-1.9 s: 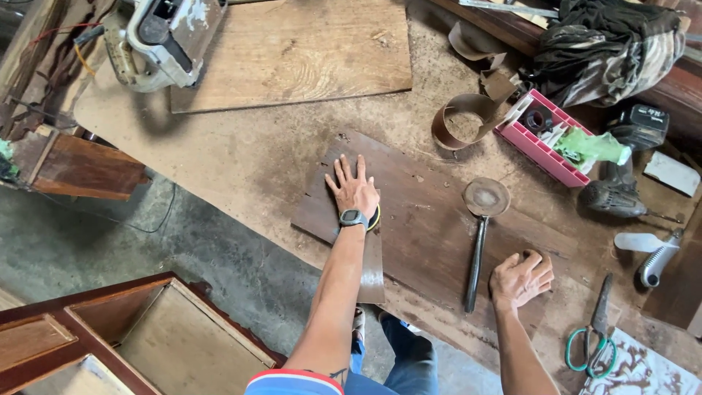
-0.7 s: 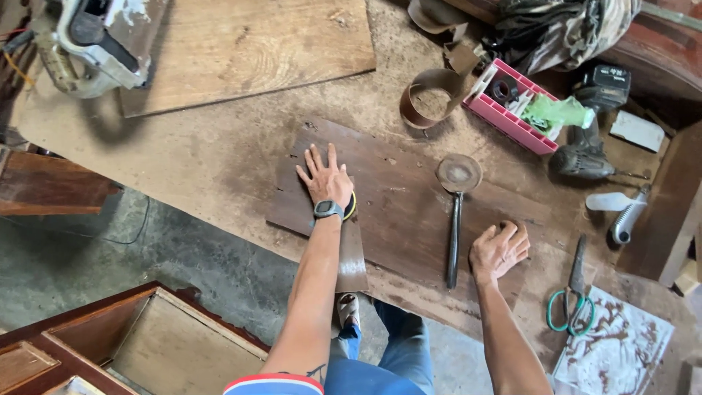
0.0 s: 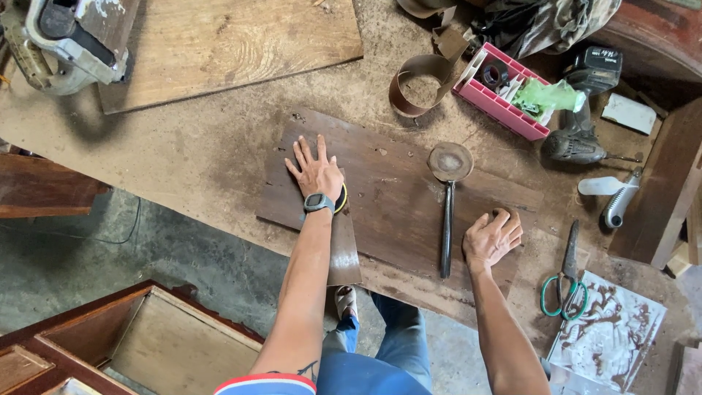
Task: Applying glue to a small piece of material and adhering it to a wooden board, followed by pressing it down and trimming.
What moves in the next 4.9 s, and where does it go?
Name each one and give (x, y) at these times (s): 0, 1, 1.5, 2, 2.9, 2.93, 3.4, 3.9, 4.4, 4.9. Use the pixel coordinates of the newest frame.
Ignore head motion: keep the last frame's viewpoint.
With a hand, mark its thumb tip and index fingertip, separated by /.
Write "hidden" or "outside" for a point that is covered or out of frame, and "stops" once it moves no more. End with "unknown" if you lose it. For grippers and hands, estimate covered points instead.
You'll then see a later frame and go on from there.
black and yellow sanding pad: (336, 195) (336, 195) (337, 182) (380, 188) (389, 182) (395, 184) (442, 219) (459, 258) (443, 246) (385, 193)
brown sandpaper strip: (342, 239) (342, 239) (347, 232) (385, 265) (399, 250) (406, 254) (469, 287) (502, 322) (490, 261) (442, 146)
left hand: (333, 158)/(319, 137) (326, 155)/(317, 145) (346, 185)/(334, 177) (365, 199)/(356, 180) (352, 174)/(351, 178) (357, 176)/(357, 180) (397, 208)/(394, 220) (434, 240)/(445, 239) (443, 249)/(441, 243) (391, 211)/(383, 182)
right hand: (485, 218)/(495, 214) (487, 219)/(498, 214) (490, 212)/(504, 203) (389, 179)/(393, 183) (412, 188)/(417, 188) (419, 192)/(424, 192) (470, 230)/(471, 222) (467, 252)/(472, 253) (569, 237)/(560, 197) (536, 307)/(573, 288)

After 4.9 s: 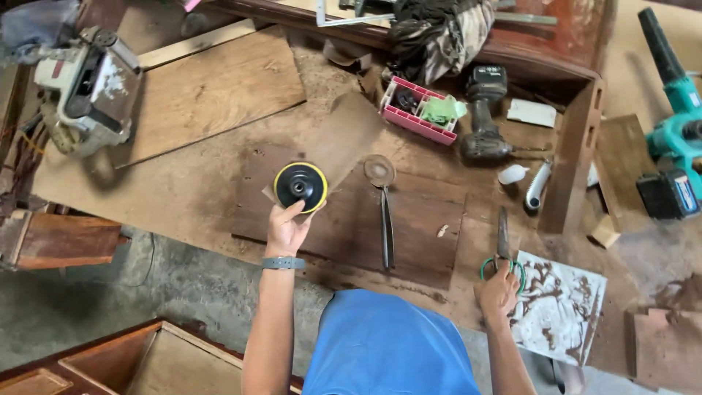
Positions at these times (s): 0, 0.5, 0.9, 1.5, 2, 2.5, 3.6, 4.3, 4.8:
black and yellow sanding pad: (299, 188) (279, 178) (275, 179) (281, 200) (284, 203) (279, 203) (274, 199) stops
brown sandpaper strip: (332, 148) (311, 131) (302, 145) (307, 181) (309, 184) (283, 180) (295, 173) stops
green-handled scissors: (502, 256) (503, 257) (503, 254) (502, 256) (501, 259) (475, 256) (422, 233) stops
left hand: (306, 201)/(299, 181) (274, 186)/(274, 170) (267, 181)/(265, 173) (288, 202)/(281, 195) (287, 207)/(285, 198) (277, 196)/(279, 191) (283, 204)/(275, 193) (279, 203)/(266, 186) (281, 205)/(262, 192)
right hand: (480, 286)/(508, 264) (485, 278)/(500, 267) (482, 277)/(518, 259) (490, 283)/(519, 260) (487, 277)/(518, 259) (465, 280)/(471, 256) (412, 251)/(435, 232) (453, 225)/(472, 218) (488, 166)/(516, 177)

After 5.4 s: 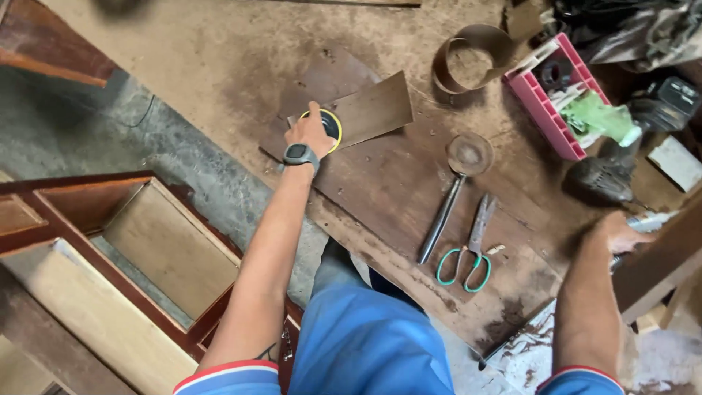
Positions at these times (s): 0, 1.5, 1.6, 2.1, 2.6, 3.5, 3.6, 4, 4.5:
small white glue bottle: (649, 223) (363, 170) (362, 167) (360, 165) (365, 161) (370, 154) (371, 150) (374, 141) (372, 157)
left hand: (331, 139)/(313, 103) (330, 127)/(320, 99) stops
right hand: (627, 219)/(663, 237) (355, 172)/(368, 167) (356, 171)/(369, 164) (353, 168)/(367, 164) (358, 164)/(370, 161) (367, 153)/(373, 157) (367, 147)/(375, 153) (371, 138)/(378, 143) (366, 155)/(373, 158)

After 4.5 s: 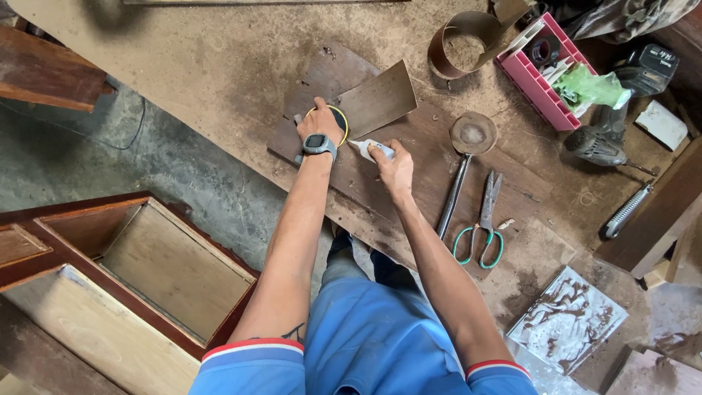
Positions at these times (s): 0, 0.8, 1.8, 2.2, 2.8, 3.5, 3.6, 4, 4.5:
small white glue bottle: (375, 150) (417, 175) stops
left hand: (331, 125)/(316, 102) (328, 129)/(311, 100) (328, 130)/(307, 101) (336, 135)/(307, 102) (338, 129)/(329, 105) (319, 109)/(314, 100) (324, 110)/(312, 103) (333, 107)/(309, 95) (316, 127)/(316, 101)
right hand: (370, 148)/(376, 150) (402, 172)/(424, 164) (401, 183)/(437, 157) (372, 200)/(365, 161) (353, 179)/(343, 128) (343, 169)/(339, 128) stops

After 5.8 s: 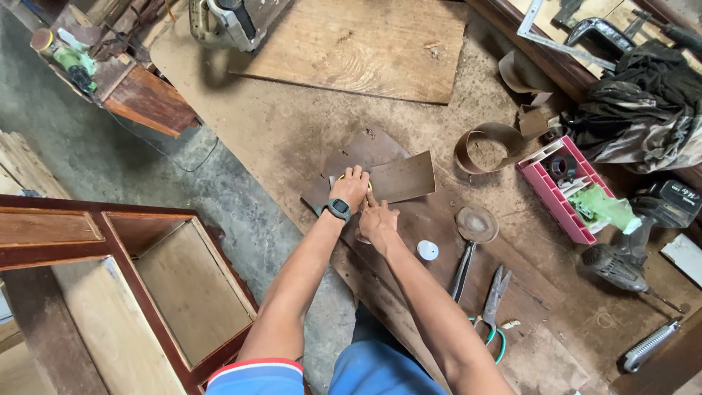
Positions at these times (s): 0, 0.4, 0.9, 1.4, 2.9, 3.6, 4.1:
left hand: (367, 192)/(362, 181) (369, 191)/(363, 182) (366, 193)/(362, 183) (363, 192)/(363, 183) (365, 188)/(365, 181) (284, 84)/(287, 87) (269, 43)/(276, 43)
right hand: (362, 226)/(366, 203) (364, 223)/(366, 206) (362, 221)/(366, 216) (363, 222)/(368, 219) (362, 219)/(369, 219) (371, 227)/(366, 190) (369, 230)/(368, 191)

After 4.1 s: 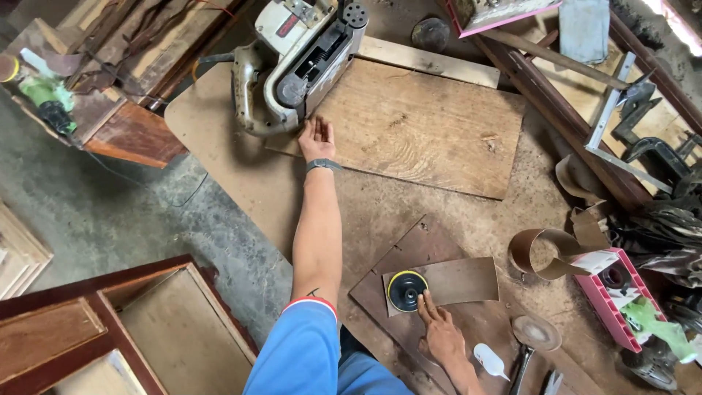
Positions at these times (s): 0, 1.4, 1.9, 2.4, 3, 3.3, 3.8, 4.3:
black and yellow sanding pad: (407, 291) (408, 294) (407, 295) (408, 294) (414, 299) (413, 294) (413, 299) (421, 308)
green-handled scissors: (552, 385) (552, 385) (552, 385) (552, 385) (552, 385) (552, 385) (552, 385) outside
tiny whitish scrap: hidden hidden (310, 120) (336, 149) (346, 160) stops
left hand: (307, 119)/(312, 117) (309, 121)/(313, 115) (314, 121)/(316, 118) (334, 150)/(348, 168) (408, 313)/(424, 292) (414, 307)/(424, 288) (416, 308)/(413, 284) (432, 317)/(406, 287)
right hand: (424, 342)/(420, 296) (423, 346)/(421, 299) (419, 348)/(420, 299) (421, 349)/(422, 299) (425, 338)/(425, 305) outside/(423, 387) outside outside

